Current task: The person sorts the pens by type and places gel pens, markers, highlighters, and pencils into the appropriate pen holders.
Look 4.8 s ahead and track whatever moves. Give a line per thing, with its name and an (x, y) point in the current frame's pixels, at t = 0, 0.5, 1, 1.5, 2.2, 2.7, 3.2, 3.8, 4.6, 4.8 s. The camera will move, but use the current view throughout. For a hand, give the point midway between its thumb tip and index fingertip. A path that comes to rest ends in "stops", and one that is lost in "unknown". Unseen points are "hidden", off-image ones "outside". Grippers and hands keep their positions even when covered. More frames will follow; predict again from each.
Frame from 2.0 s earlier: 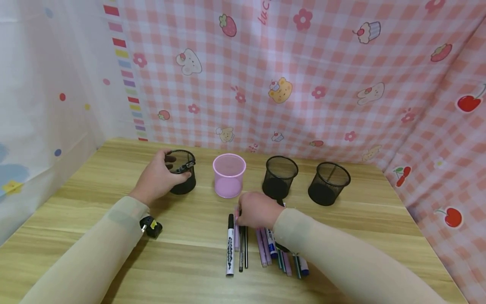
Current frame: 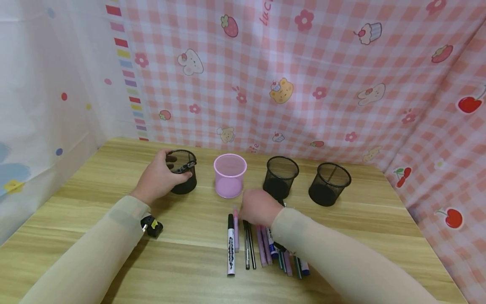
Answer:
black gel pen: (247, 244) (237, 203) (217, 160) (209, 153) (200, 153) (194, 159) (189, 163) stops
right hand: (241, 211) (239, 177) (229, 147) (222, 142) (215, 146) (208, 153) (200, 158) (195, 160) (209, 161) (227, 161)

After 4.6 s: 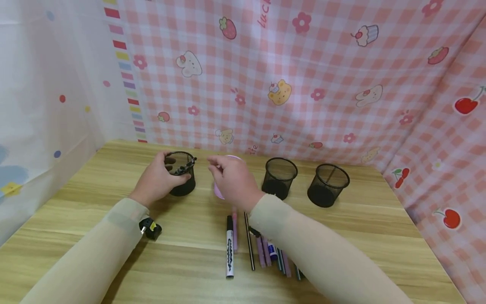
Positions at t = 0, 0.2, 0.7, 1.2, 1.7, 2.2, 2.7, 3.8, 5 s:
white marker with blue cap: (300, 263) (300, 263) (300, 263) (300, 263) (302, 246) (305, 247) (307, 248) (307, 248) (311, 233)
left hand: (183, 162) (183, 162) (183, 162) (185, 159) (193, 147) (226, 160) (240, 164) (233, 164) (232, 165)
right hand: (208, 163) (226, 162) (270, 177) (285, 203) (286, 217) (287, 219) (289, 221) (289, 220) (296, 205)

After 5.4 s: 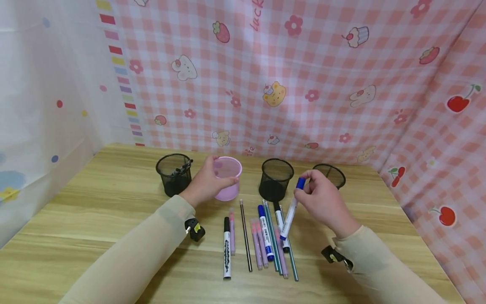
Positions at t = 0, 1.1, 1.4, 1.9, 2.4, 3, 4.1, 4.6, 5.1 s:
white marker with blue cap: (292, 210) (268, 160) (258, 160) (249, 164) (241, 169) (235, 172) stops
right hand: (294, 183) (281, 152) (270, 152) (258, 154) (250, 159) (245, 164) (250, 173) (266, 192) (272, 203)

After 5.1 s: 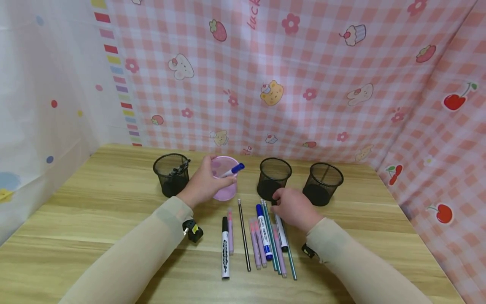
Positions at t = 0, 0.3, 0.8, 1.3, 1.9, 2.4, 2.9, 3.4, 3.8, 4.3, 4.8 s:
white marker with black cap: (280, 228) (281, 229) (282, 230) (283, 230) (280, 221) (268, 205) (262, 178) (261, 164) (256, 161) (249, 161) (246, 165)
right hand: (270, 203) (270, 204) (271, 207) (269, 204) (268, 194) (266, 181) (273, 164) (275, 156) (270, 154) (262, 153) (258, 156)

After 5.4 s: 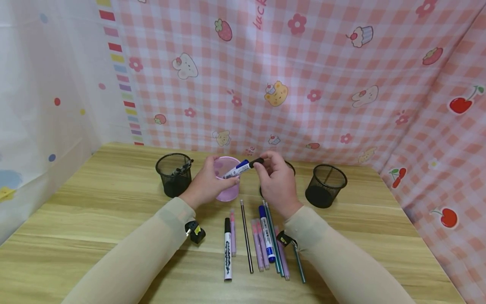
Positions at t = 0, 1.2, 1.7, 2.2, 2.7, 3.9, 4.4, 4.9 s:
white marker with black cap: (243, 168) (234, 173) stops
right hand: (255, 160) (247, 166) (245, 168) (243, 170) (248, 176) (258, 211) stops

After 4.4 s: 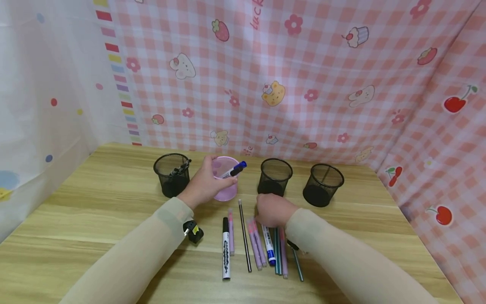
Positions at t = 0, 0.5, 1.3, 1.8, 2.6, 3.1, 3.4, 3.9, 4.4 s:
white marker with blue cap: (267, 239) (267, 239) (268, 239) (268, 239) (265, 222) (259, 195) (257, 178) (256, 162) (251, 164)
right hand: (257, 208) (259, 211) (257, 207) (256, 208) (257, 193) (261, 173) (266, 162) (270, 152) (264, 154)

